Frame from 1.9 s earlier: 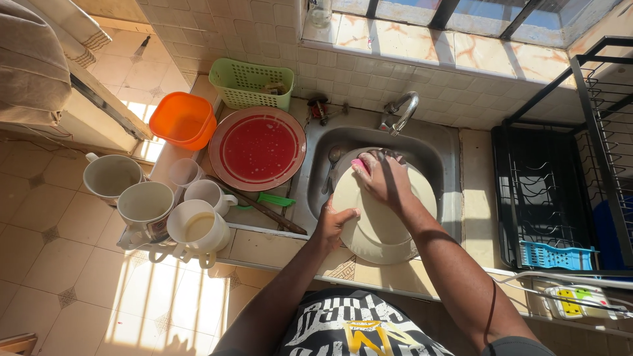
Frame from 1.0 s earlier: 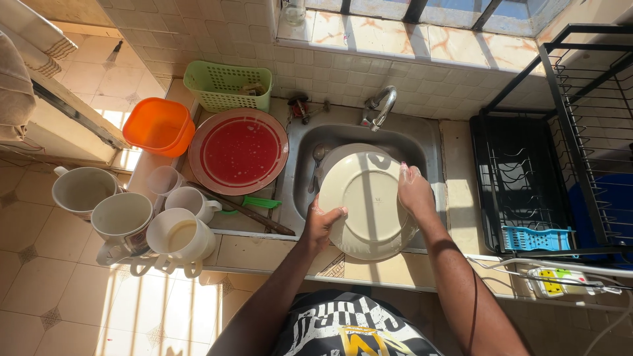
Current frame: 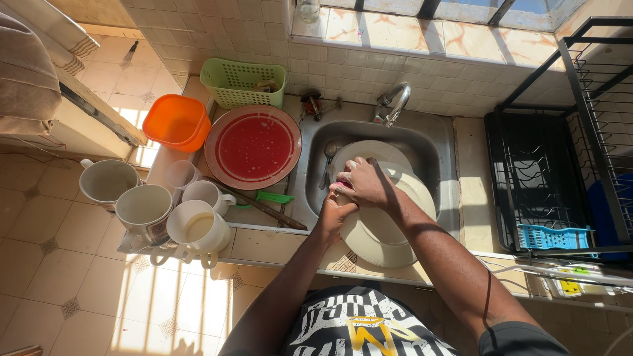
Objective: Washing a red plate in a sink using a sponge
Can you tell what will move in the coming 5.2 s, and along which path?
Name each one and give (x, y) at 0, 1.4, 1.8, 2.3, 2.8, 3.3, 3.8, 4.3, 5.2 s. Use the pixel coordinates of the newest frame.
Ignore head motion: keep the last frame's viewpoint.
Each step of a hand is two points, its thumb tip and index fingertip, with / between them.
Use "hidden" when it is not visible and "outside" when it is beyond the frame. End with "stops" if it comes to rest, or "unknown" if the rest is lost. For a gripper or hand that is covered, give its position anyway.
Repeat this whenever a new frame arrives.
pink sponge: (343, 183) (380, 156) (390, 157) (383, 153) (391, 158) (395, 158) (420, 178) (379, 160) (422, 181)
right hand: (336, 186)/(344, 183) (372, 158)/(370, 162) (354, 167)/(353, 168) (362, 161)/(361, 163) (355, 164)/(358, 162) (395, 162)/(400, 168) (421, 174)/(417, 180) (375, 161)/(378, 168) (418, 178)/(416, 186)

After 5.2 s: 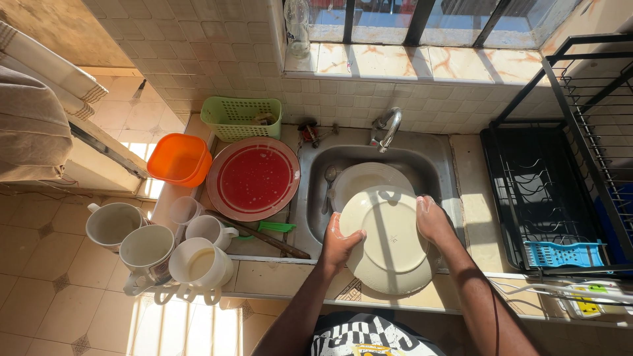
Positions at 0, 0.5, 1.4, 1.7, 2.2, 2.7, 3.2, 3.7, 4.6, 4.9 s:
pink sponge: (422, 202) (361, 189) (367, 190) (389, 182) (430, 231) (421, 199) (396, 232) (388, 200) stops
right hand: (418, 199)/(417, 207) (340, 211)/(335, 207) (345, 212)/(340, 207) (384, 191)/(393, 198) (426, 227)/(436, 214) (377, 211)/(396, 190) (384, 244)/(394, 232) (380, 210)/(383, 204) stops

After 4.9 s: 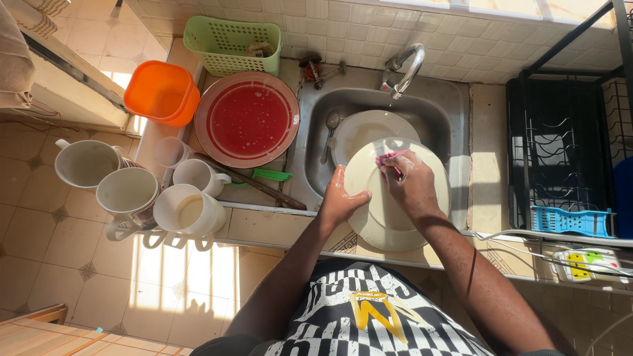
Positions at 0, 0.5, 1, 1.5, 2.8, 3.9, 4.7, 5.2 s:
pink sponge: (388, 159) (387, 164) (390, 166) (390, 216) (374, 193) (425, 173) (401, 139) (445, 168)
right hand: (384, 167)/(384, 163) (381, 175)/(382, 171) (382, 174)/(381, 170) (385, 226)/(382, 221) (374, 193)/(376, 190) (431, 169)/(431, 167) (391, 141)/(399, 153) (439, 160)/(434, 170)

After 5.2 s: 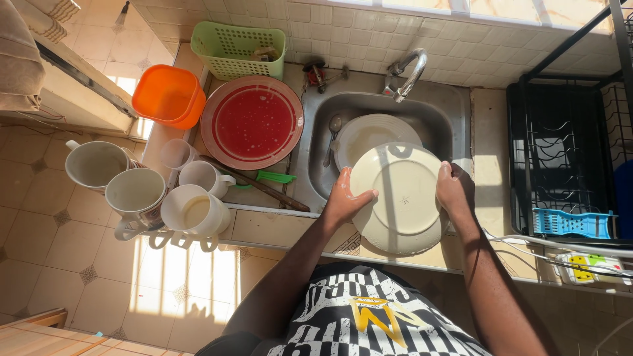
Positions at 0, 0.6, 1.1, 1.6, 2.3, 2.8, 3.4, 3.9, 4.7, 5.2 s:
cream plate: (401, 198) (391, 201) (394, 205) (395, 204) (397, 205) (395, 203) (395, 190) (386, 187) (376, 174) (378, 172)
pink sponge: (450, 169) (382, 138) (376, 148) (365, 155) (348, 164) (429, 183) (426, 149) (379, 131) (409, 169) (449, 184)
left hand: (374, 191)/(359, 179) (371, 183)/(356, 177) (373, 186)/(359, 177) (375, 188)/(360, 180) (369, 188)/(355, 181) (373, 188)/(357, 180) (368, 178)/(354, 175) (360, 184)/(354, 169) (350, 178)/(335, 161) (350, 176)/(334, 160)
right hand: (445, 162)/(438, 172) (374, 141)/(383, 156) (369, 153)/(377, 158) (437, 192)/(443, 174) (350, 166)/(345, 162) (434, 171)/(435, 167) (415, 152)/(420, 152) (370, 135)/(375, 133) (391, 170)/(413, 143) (448, 192)/(455, 177)

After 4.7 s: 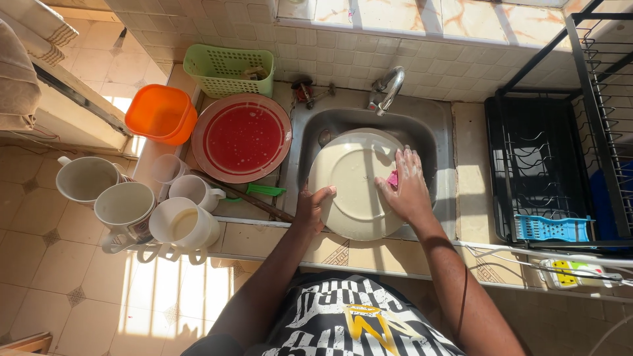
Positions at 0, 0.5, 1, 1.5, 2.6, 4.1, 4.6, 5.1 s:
cream plate: (362, 184) (363, 182) (361, 181) (361, 181) (362, 187) (361, 185) (361, 188) (363, 200)
pink sponge: (394, 179) (433, 193) (423, 174) (396, 175) (336, 145) (406, 165) (382, 143) (352, 149)
left hand: (337, 189)/(322, 172) (336, 187)/(321, 172) (333, 185)/(320, 171) (332, 184)/(320, 170) (342, 197)/(331, 176) (342, 190)/(333, 175) (333, 182)/(328, 177) (337, 189)/(335, 179)
right hand: (376, 180)/(397, 154) (433, 200)/(439, 186) (433, 177)/(442, 160) (402, 177)/(400, 170) (328, 144)/(340, 133) (394, 160)/(404, 164) (370, 146)/(378, 138) (340, 166)/(343, 153)

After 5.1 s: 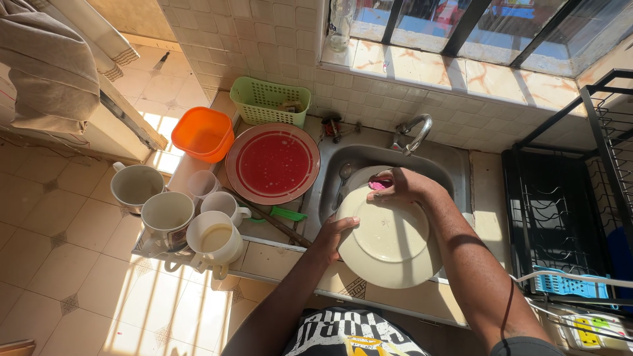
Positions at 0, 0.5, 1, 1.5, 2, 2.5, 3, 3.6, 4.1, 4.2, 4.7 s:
cream plate: (390, 233) (389, 228) (388, 227) (385, 222) (385, 224) (388, 218) (386, 221) (389, 224) (386, 220) (380, 216) (390, 216)
pink sponge: (380, 184) (350, 185) (419, 193) (337, 191) (416, 191) (419, 185) (388, 173) (400, 175) (408, 178) (419, 189) (426, 186)
left hand: (367, 219)/(363, 210) (367, 228)/(361, 212) (367, 228)/(356, 210) (364, 222)/(353, 202) (363, 224)/(350, 205) (368, 212)/(355, 198) (361, 211)/(351, 204) (364, 224)/(358, 213) (366, 221)/(354, 201) (362, 218)/(350, 201) (369, 214)/(357, 203)
right hand: (368, 199)/(370, 186) (345, 191)/(349, 191) (415, 192)/(418, 199) (333, 198)/(334, 193) (412, 189)/(416, 191) (416, 187)/(417, 193) (382, 173)/(382, 172) (329, 205)/(336, 205) (399, 174)/(400, 181) (417, 186)/(417, 198) (414, 183)/(422, 198)

